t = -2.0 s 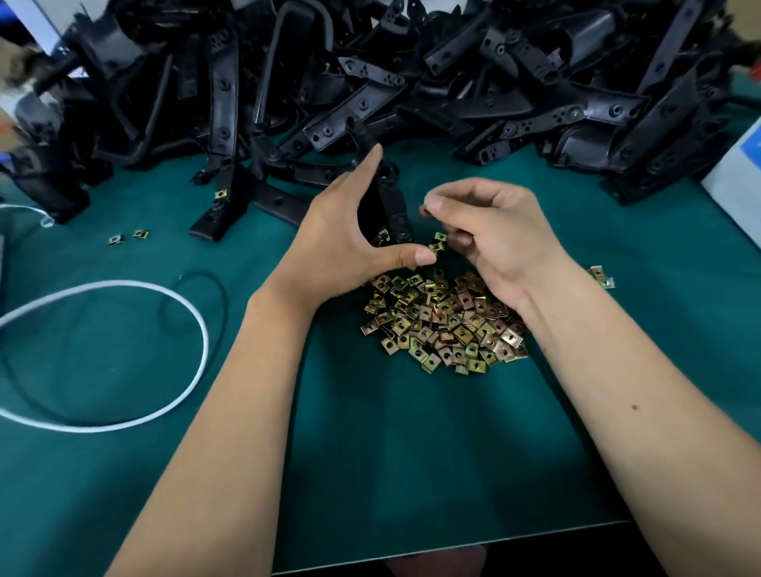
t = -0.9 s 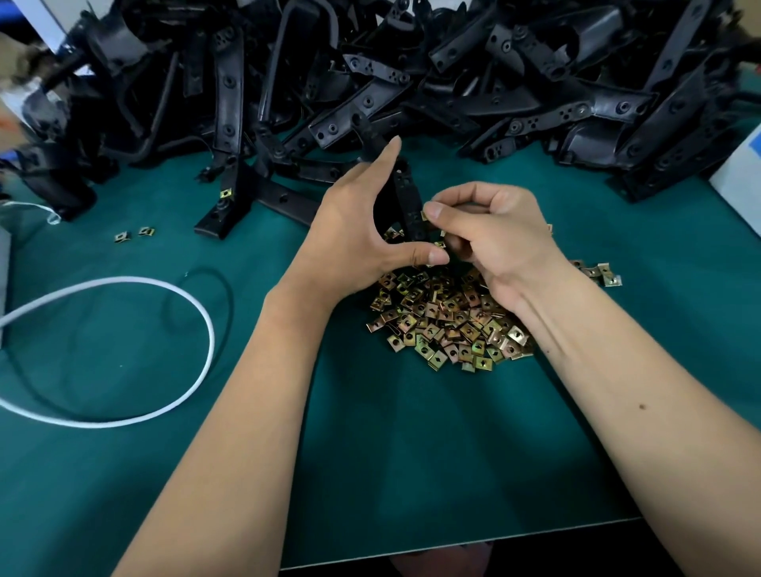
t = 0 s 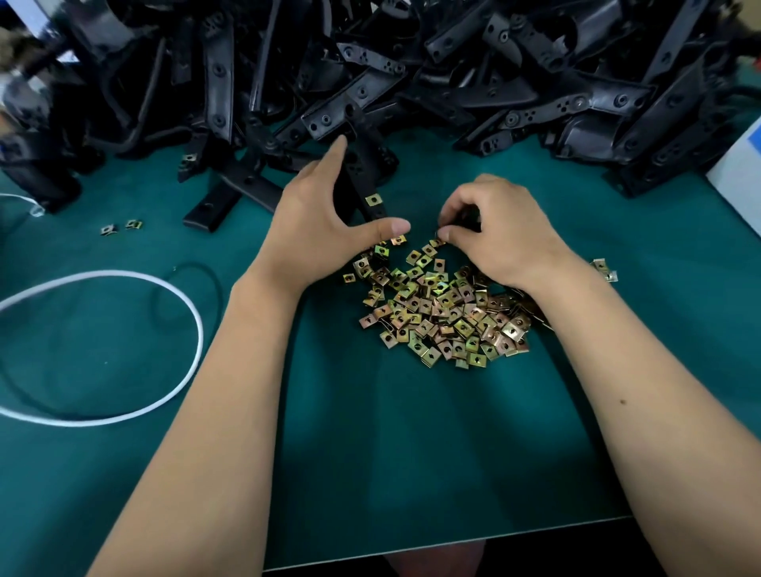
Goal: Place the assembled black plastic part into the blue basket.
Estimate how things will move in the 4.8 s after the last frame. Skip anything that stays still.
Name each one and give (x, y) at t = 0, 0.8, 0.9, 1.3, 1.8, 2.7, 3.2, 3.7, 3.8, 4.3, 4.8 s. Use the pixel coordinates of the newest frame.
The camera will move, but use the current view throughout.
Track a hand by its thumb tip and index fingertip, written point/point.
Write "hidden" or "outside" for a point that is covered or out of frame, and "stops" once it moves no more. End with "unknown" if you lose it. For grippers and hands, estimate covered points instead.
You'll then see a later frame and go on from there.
black plastic bracket: (360, 187) (401, 205) (401, 204) (421, 214) (422, 216) (403, 183) (405, 189) (393, 188) (407, 195) outside outside
small brass metal clip: (373, 200) (419, 221) (420, 220) (438, 231) (438, 234) (421, 201) (421, 211) hidden hidden hidden hidden
small brass metal clip: (442, 237) (446, 188) (444, 183) (447, 188) (446, 194) (410, 162) (414, 170) (401, 172) (414, 179) hidden hidden
left hand: (405, 225)/(340, 140) (451, 262)/(401, 153) (450, 262)/(402, 151) (458, 276)/(424, 154) (459, 281)/(425, 155) (447, 236)/(388, 120) (448, 245)/(391, 131) (435, 232)/(374, 137) (448, 239)/(390, 138) outside outside
right hand: (436, 229)/(439, 227) (446, 182)/(446, 174) (445, 177)/(442, 182) (448, 170)/(450, 202) (442, 173)/(453, 206) (432, 193)/(426, 211) (423, 203)/(438, 232) (409, 189)/(415, 216) (416, 185)/(421, 201) outside outside

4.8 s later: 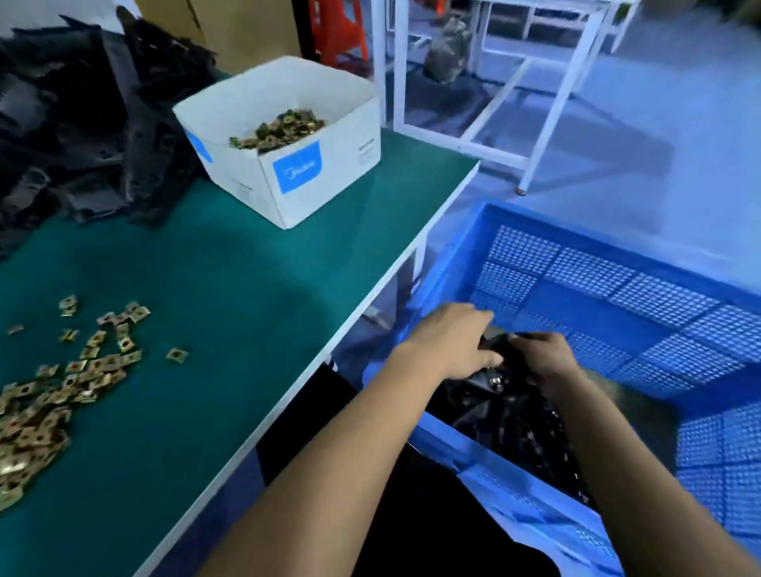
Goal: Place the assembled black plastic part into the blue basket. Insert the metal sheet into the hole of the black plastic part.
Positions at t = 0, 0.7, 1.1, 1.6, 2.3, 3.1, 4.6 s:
black plastic bracket: (499, 363) (460, 375) hidden hidden hidden hidden hidden
left hand: (499, 355)/(483, 316) (443, 229)/(440, 232) outside outside outside outside outside
right hand: (508, 339)/(505, 345) (463, 237)/(458, 237) (76, 300)/(84, 297) outside outside outside outside

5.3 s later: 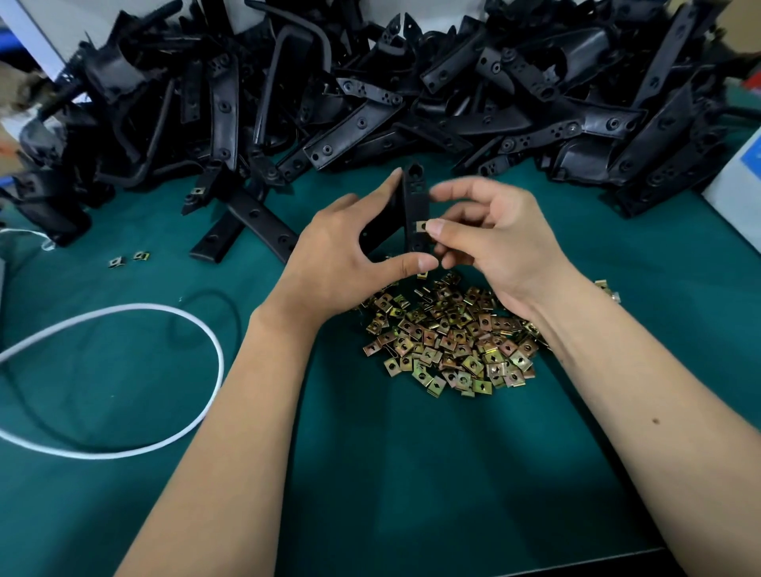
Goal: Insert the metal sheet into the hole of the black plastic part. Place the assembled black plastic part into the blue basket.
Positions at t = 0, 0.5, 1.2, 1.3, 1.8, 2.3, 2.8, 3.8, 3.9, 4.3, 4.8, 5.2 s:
black plastic bracket: (403, 214) (375, 203) (409, 220) (408, 219) (418, 227) (433, 251) (414, 225) outside outside outside outside hidden
small brass metal clip: (422, 226) (391, 211) (423, 237) (424, 236) (429, 246) (446, 266) (430, 236) hidden hidden hidden hidden hidden
small brass metal clip: hidden hidden (450, 209) (454, 216) (447, 214) (449, 227) (427, 201) hidden hidden hidden hidden hidden
left hand: (431, 254)/(394, 170) (408, 240)/(361, 160) (436, 268)/(406, 174) (436, 268)/(407, 173) (442, 276)/(416, 177) (457, 298)/(438, 197) (451, 266)/(407, 174) outside outside outside outside (551, 179)/(553, 192)
right hand: (430, 230)/(431, 205) (431, 231)/(433, 240) (452, 202)/(448, 199) (454, 210)/(451, 199) (449, 209)/(451, 203) (444, 225)/(459, 207) (459, 196)/(442, 208) outside outside outside outside (555, 247)/(541, 254)

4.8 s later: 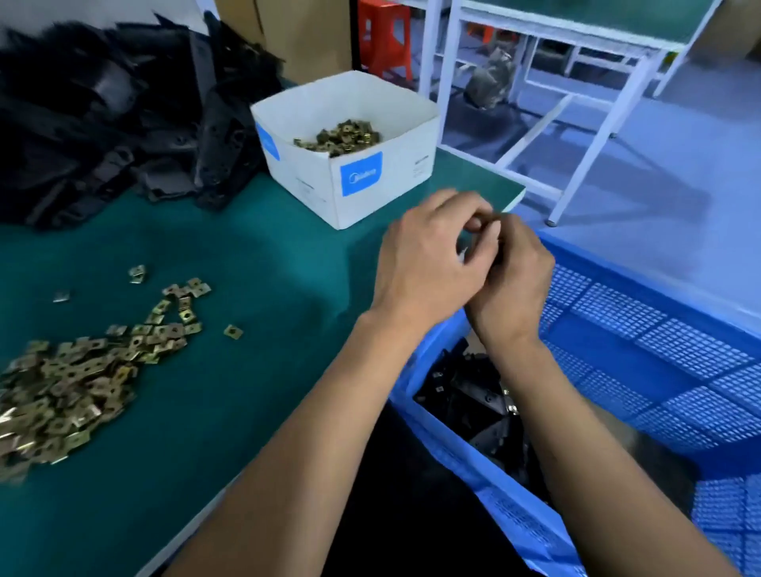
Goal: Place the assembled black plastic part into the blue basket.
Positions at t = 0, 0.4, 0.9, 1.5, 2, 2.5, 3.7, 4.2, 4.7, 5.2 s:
left hand: (487, 227)/(484, 223) outside/(6, 241) outside outside outside outside outside outside outside outside
right hand: (481, 237)/(479, 240) (71, 282)/(63, 294) outside outside outside outside outside outside outside outside

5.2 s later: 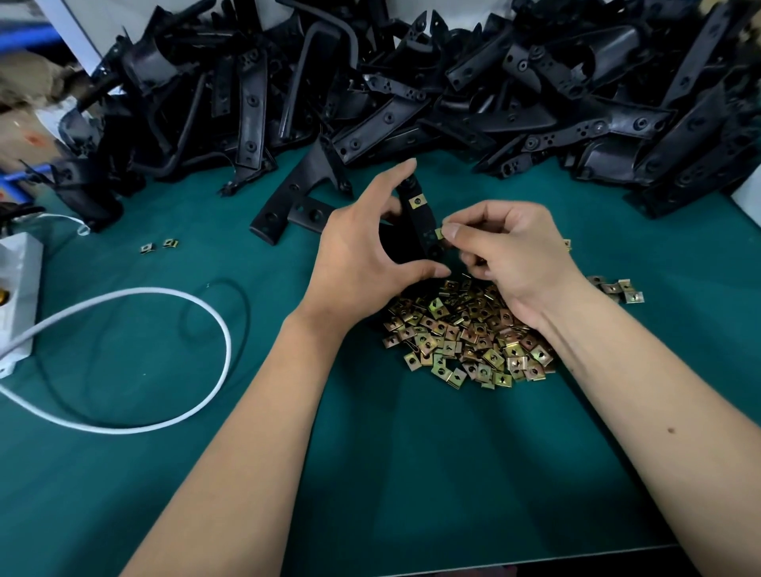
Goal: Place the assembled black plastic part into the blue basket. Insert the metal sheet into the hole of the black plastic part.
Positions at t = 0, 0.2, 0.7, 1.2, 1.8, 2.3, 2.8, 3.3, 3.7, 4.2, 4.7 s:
black plastic bracket with clip: (414, 226) (415, 225) (419, 222) (432, 231) (426, 227) (429, 225) (712, 211) outside outside outside hidden
left hand: (448, 268)/(407, 165) (449, 267)/(407, 159) (455, 266)/(411, 157) (466, 271)/(404, 166) (462, 267)/(401, 165) (465, 268)/(401, 159) (721, 242)/(659, 107) outside outside outside (568, 191)/(570, 182)
right hand: (446, 232)/(446, 231) (446, 234)/(442, 238) (442, 233)/(444, 245) (459, 215)/(439, 200) (458, 228)/(446, 196) (448, 238)/(454, 221) (692, 211)/(700, 186) outside outside outside (578, 281)/(564, 282)

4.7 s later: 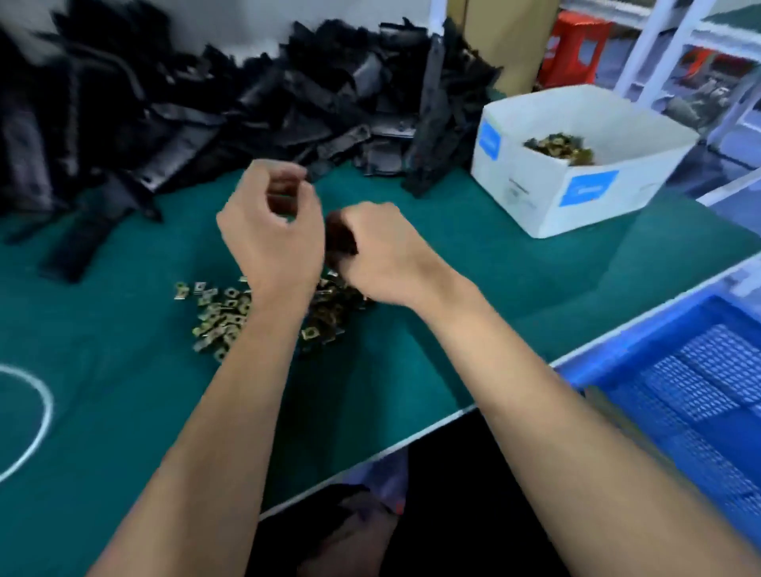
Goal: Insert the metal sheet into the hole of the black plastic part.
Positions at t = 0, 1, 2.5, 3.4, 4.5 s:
black plastic bracket: (101, 218) (97, 207) (181, 241) (209, 222) (214, 223)
left hand: (298, 185)/(301, 178) (86, 280)/(47, 242) (196, 235)/(150, 210) (234, 244)/(179, 188) (237, 235)/(185, 187)
right hand: (340, 255)/(330, 258) (164, 291)/(192, 277) (226, 236)/(221, 231) (226, 221)/(231, 219) (229, 223)/(229, 223)

